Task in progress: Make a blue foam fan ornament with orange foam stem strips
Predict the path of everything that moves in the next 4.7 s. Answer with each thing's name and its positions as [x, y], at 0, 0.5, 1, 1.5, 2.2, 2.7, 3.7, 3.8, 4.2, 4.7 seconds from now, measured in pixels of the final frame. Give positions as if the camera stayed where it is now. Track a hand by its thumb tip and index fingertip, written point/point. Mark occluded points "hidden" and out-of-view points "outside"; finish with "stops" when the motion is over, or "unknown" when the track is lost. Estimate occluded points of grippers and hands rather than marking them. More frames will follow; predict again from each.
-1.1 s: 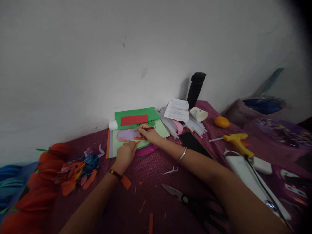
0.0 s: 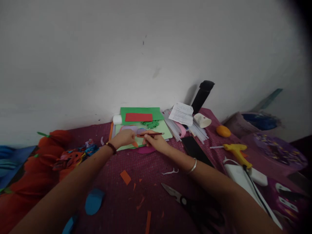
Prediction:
left hand: [134, 142]/[131, 142] [131, 139]/[132, 137] [131, 150]/[136, 143] stops

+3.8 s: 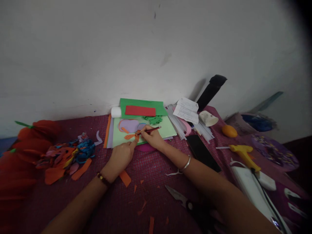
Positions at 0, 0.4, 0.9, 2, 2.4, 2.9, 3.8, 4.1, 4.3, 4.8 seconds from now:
right hand: [142, 133]/[142, 135] [145, 132]/[146, 134] [145, 132]/[145, 134] [145, 133]/[145, 135] [147, 131]/[147, 132] [147, 129]/[147, 130] [148, 126]/[142, 131] [146, 130]/[145, 131] [145, 132]/[146, 133] [145, 134]/[146, 135]

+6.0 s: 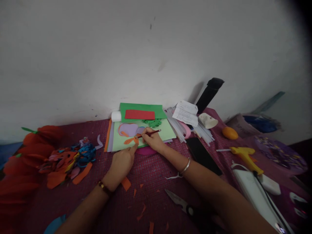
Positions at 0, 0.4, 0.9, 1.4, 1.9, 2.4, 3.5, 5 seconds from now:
red pencil: [149, 133] [150, 133] [151, 133] [151, 134] [149, 134] [150, 134] [160, 127] [148, 132]
left hand: [131, 153]/[136, 144] [131, 153]/[136, 145] [132, 153]/[136, 144] [132, 153]/[137, 144] [132, 153]/[136, 144] [132, 153]/[137, 144] [132, 147]/[135, 142] [125, 141]/[128, 142]
right hand: [143, 135]/[143, 137] [144, 134]/[144, 136] [145, 135]/[146, 137] [145, 136]/[146, 137] [142, 136]/[143, 138] [144, 137]/[145, 139] [154, 126]/[152, 127] [139, 132]/[138, 135]

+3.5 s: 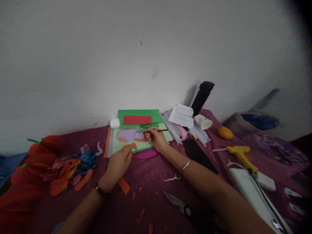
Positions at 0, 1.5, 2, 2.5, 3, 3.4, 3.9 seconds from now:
red pencil: [156, 131] [145, 136] [134, 140] [134, 142] [140, 135] [143, 139] [163, 139]
orange foam petal: [127, 147] [127, 144] [127, 144] [126, 144] [120, 148] [119, 150] [121, 151]
left hand: [131, 151]/[134, 146] [124, 146]/[128, 146] [124, 147]/[127, 147] [125, 142]/[127, 139] [120, 151]/[122, 151] [114, 148]/[116, 147] [120, 148]/[117, 149]
right hand: [151, 130]/[150, 131] [136, 137]/[136, 139] [131, 142]/[129, 140] [128, 140]/[128, 141] [131, 134]/[127, 136] [134, 140]/[130, 140] [165, 144]/[161, 143]

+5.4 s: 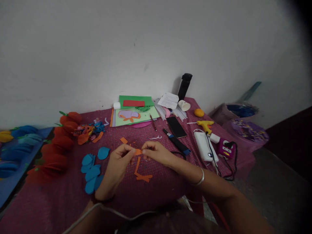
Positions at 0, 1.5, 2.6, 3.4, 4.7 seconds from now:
black-handled scissors: [176, 155] [176, 155] [167, 153] [155, 168] [156, 166]
orange foam petal: [137, 152] [140, 149] [131, 153] [134, 158] [135, 157]
left hand: [137, 151]/[134, 155] [142, 151]/[137, 145] [138, 156]/[135, 158] [135, 155]/[134, 165] [138, 154]/[136, 162]
right hand: [141, 152]/[143, 154] [144, 150]/[146, 151] [173, 164]/[166, 154] [155, 179]/[146, 166] [156, 175]/[150, 165]

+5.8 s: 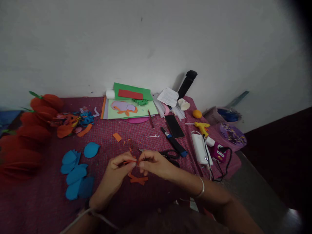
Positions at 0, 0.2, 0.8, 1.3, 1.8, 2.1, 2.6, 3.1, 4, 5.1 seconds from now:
red pencil: [151, 119] [151, 119] [151, 119] [151, 119] [149, 113] [151, 111] [126, 105] stops
orange foam petal: [133, 161] [132, 161] [134, 160] [135, 150] [113, 114] stops
left hand: [135, 164]/[135, 165] [135, 163]/[135, 166] [133, 155]/[133, 164] [136, 151]/[131, 154] [115, 113]/[111, 113] [106, 113]/[108, 114] [114, 121]/[118, 116] [115, 122]/[117, 116] [118, 126]/[121, 114] [118, 126]/[119, 117]
right hand: [138, 164]/[139, 167] [137, 162]/[139, 165] [138, 161]/[140, 163] [138, 150]/[138, 153] [149, 120]/[148, 113] [150, 111]/[146, 110] [121, 105]/[121, 108] [121, 108]/[121, 110] stops

